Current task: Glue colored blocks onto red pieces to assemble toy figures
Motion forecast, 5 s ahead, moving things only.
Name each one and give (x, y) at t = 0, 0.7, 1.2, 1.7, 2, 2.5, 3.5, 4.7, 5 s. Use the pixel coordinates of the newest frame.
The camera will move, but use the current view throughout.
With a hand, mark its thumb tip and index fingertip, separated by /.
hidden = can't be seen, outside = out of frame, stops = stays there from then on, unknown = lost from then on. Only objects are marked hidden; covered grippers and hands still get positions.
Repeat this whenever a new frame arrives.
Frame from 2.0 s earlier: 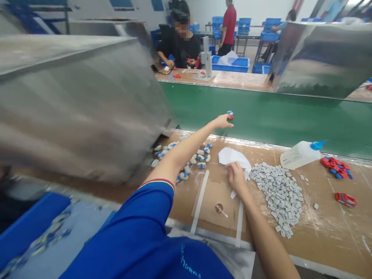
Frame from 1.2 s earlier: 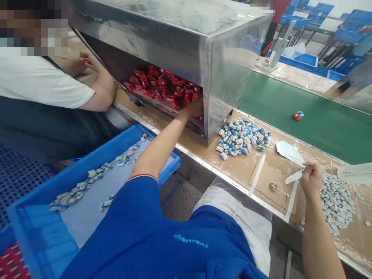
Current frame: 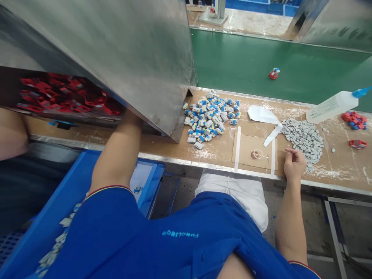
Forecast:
red toy body piece: hidden (136, 142) (236, 145) (244, 145) (244, 151) (246, 158) (237, 154) (244, 155) (244, 155)
thin glue applicator stick: (262, 157) (262, 157) (262, 157) (262, 154) (261, 154) (262, 152) (263, 152) (256, 152) (254, 152)
right hand: (288, 153)/(284, 151) (286, 152)/(282, 151) (286, 151)/(282, 150) (267, 160)/(266, 155) (263, 156)/(260, 155) (266, 151)/(263, 151) (267, 150)/(264, 151) (260, 152)/(254, 151) (257, 152)/(252, 152)

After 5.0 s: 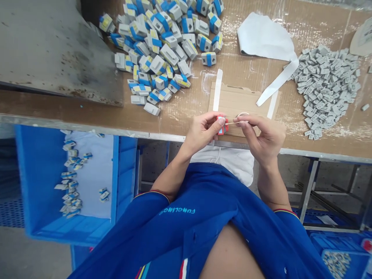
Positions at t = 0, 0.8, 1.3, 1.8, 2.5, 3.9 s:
red toy body piece: (221, 125) (222, 124) (221, 125) (220, 122) (218, 123) (224, 135)
thin glue applicator stick: (235, 123) (232, 124) (245, 117) (251, 119) stops
small gray plastic insert: hidden hidden hidden hidden (298, 120) (240, 149)
left hand: (228, 119)/(228, 120) (229, 117)/(225, 119) (228, 118)/(222, 119) (224, 117)/(221, 115) (222, 119)/(220, 115) (224, 148)/(228, 127)
right hand: (240, 122)/(232, 122) (234, 125)/(227, 126) (252, 119)/(246, 117) (284, 111)/(281, 103) (297, 124)/(294, 120) (238, 147)/(239, 147)

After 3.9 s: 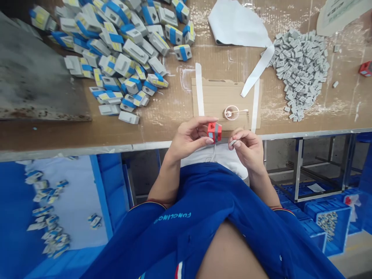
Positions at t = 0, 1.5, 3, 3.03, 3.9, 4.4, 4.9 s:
small gray plastic insert: (233, 143) (221, 136) (215, 137) (215, 137) hidden hidden hidden
right hand: (231, 141)/(231, 140) (216, 137)/(221, 141) (217, 136)/(219, 144) (217, 136)/(220, 144) (217, 138)/(218, 144) (214, 141)/(219, 147) (216, 140)/(217, 144)

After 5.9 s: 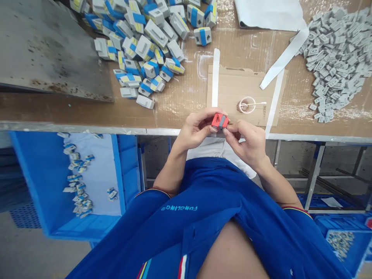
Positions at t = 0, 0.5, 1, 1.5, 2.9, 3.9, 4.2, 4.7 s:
red toy body piece: (220, 122) (221, 124) (214, 121) (221, 126) (228, 129) (230, 123) stops
thin glue applicator stick: (255, 104) (255, 104) (255, 104) (255, 104) (255, 104) (254, 101) (260, 102) (262, 111)
left hand: (220, 133)/(226, 116) (220, 136)/(226, 117) (211, 130)/(218, 112) (221, 138)/(225, 115) (233, 141)/(237, 124) (234, 135)/(235, 117) (234, 134)/(236, 116) (233, 133)/(236, 114)
right hand: (225, 131)/(229, 140) (227, 132)/(231, 142) (214, 137)/(217, 127) (223, 135)/(223, 128) (237, 135)/(238, 136) (255, 102)/(248, 101) (265, 99)/(256, 102) (268, 109)/(261, 109)

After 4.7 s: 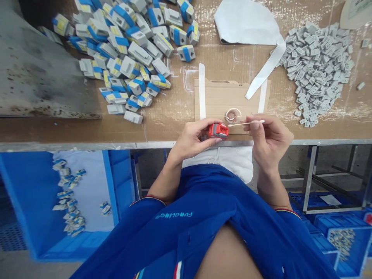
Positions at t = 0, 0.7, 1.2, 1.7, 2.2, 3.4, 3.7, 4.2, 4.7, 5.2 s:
red toy body piece: (219, 131) (218, 131) (218, 131) (218, 131) (217, 132) (193, 137) (139, 151) (136, 155) (179, 141) (199, 146)
thin glue applicator stick: (245, 123) (234, 128) (233, 128) (235, 133) (229, 134) (241, 119) stops
gray block with blue and yellow markings: (134, 117) (134, 117) (134, 117) (134, 117) (134, 117) (134, 117) (134, 117) (162, 120) (217, 144) (220, 150)
left hand: (222, 143)/(224, 124) (223, 144)/(225, 124) (222, 143)/(225, 123) (221, 142)/(224, 123) (219, 143)/(224, 124) (199, 151)/(197, 129) (147, 160)/(142, 141) (140, 166)/(140, 144) (180, 153)/(188, 131) (203, 159)/(205, 138)
right hand: (252, 121)/(246, 121) (238, 127)/(232, 125) (237, 127)/(230, 127) (238, 133)/(230, 134) (230, 134)/(221, 137) (244, 121)/(254, 89) (149, 130)/(140, 122) (164, 126)/(156, 118) (203, 146)/(206, 136) (216, 156)/(214, 138)

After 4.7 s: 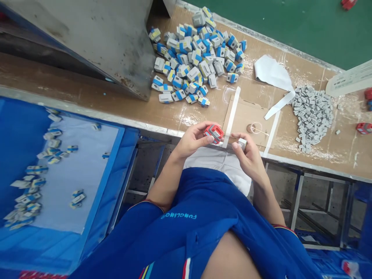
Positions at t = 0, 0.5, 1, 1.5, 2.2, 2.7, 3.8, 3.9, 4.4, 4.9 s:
red toy body piece: (214, 134) (226, 143) (236, 144) (236, 142) (255, 142) (256, 146) (242, 139) (243, 138) (239, 151) (248, 148)
gray block with blue and yellow markings: (242, 144) (244, 149) (246, 146) (243, 145) (254, 152) (254, 155) (241, 150) (241, 149) (243, 141) (254, 137)
left hand: (216, 142)/(220, 130) (228, 153)/(230, 139) (239, 154)/(239, 142) (239, 149)/(241, 140) (250, 169)/(258, 139) (250, 163)/(258, 142) (233, 158)/(241, 133) (232, 158)/(240, 133) (237, 129)/(230, 147) (244, 161)/(251, 133)
right hand: (231, 143)/(230, 138) (240, 153)/(238, 140) (242, 149)/(243, 142) (237, 151)/(240, 144) (253, 161)/(257, 138) (251, 166)/(258, 141) (239, 163)/(246, 133) (236, 162)/(246, 129) (234, 159)/(247, 142) (248, 162)/(259, 133)

